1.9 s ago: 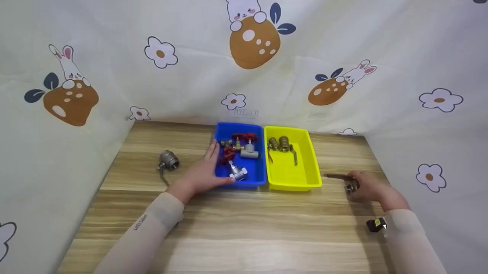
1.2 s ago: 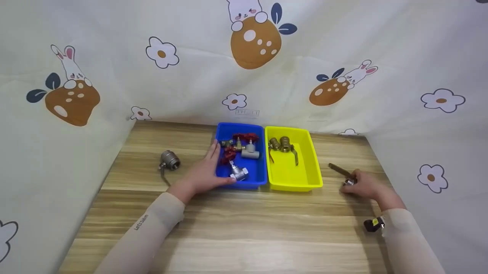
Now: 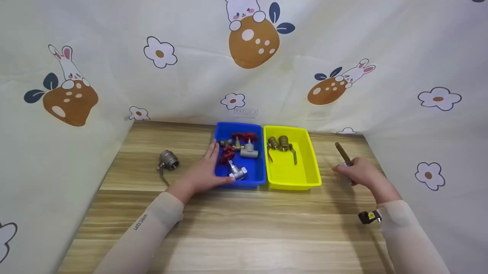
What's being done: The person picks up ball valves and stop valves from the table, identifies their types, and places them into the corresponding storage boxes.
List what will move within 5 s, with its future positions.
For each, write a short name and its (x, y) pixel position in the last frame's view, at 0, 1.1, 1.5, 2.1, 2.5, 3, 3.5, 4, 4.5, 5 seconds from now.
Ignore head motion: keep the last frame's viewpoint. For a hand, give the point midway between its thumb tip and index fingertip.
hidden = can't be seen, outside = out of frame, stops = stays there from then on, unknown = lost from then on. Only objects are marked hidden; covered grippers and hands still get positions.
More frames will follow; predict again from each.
metal ball valve with brown lever handle: (347, 165) (332, 160) (323, 159) (314, 156) (307, 155) (304, 155) (300, 154) (299, 154) (296, 155) (295, 157)
right hand: (337, 174) (320, 162) (311, 155) (303, 153) (296, 155) (292, 154) (290, 151) (287, 152) stops

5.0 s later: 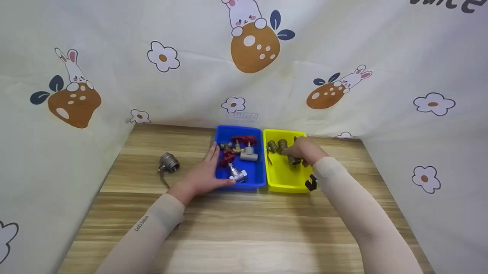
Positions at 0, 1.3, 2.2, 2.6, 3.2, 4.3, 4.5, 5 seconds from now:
right hand: (285, 157) (282, 159) (280, 164) (279, 164) (278, 163) (283, 158) (287, 155) (304, 164)

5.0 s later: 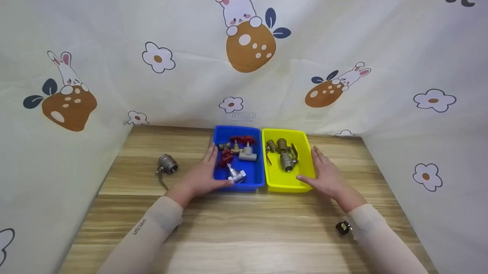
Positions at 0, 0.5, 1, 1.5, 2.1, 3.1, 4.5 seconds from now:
left hand: (222, 166) (222, 166) (222, 166) (222, 165) (221, 160) (166, 163) (171, 163)

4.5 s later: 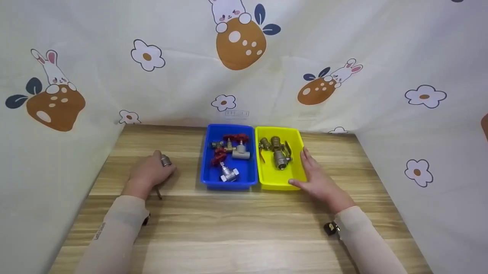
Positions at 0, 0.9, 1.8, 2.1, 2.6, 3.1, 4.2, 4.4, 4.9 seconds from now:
metal ball valve with thin lever handle: (164, 161) (168, 160) (177, 153) (181, 150) (192, 148) (203, 145) (230, 143) (236, 142) (249, 141)
left hand: (164, 163) (170, 162) (180, 156) (185, 152) (194, 149) (205, 147) (235, 148) (240, 149) (252, 146)

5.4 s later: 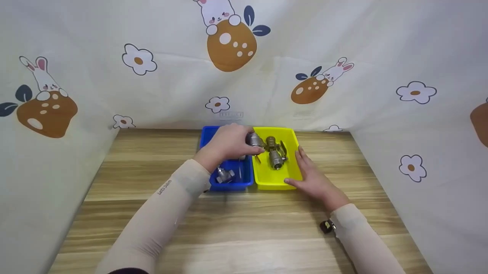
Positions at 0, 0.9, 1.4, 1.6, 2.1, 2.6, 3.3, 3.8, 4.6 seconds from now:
metal ball valve with thin lever handle: (255, 142) (268, 140) (273, 139) (274, 139) (272, 141) (273, 144) (271, 145) (270, 148) (270, 152)
left hand: (257, 146) (270, 145) (275, 146) (276, 146) (273, 148) (272, 151) (270, 156) stops

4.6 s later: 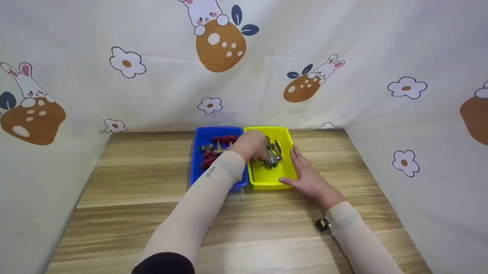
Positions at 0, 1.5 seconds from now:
metal ball valve with thin lever handle: (265, 151) (259, 162)

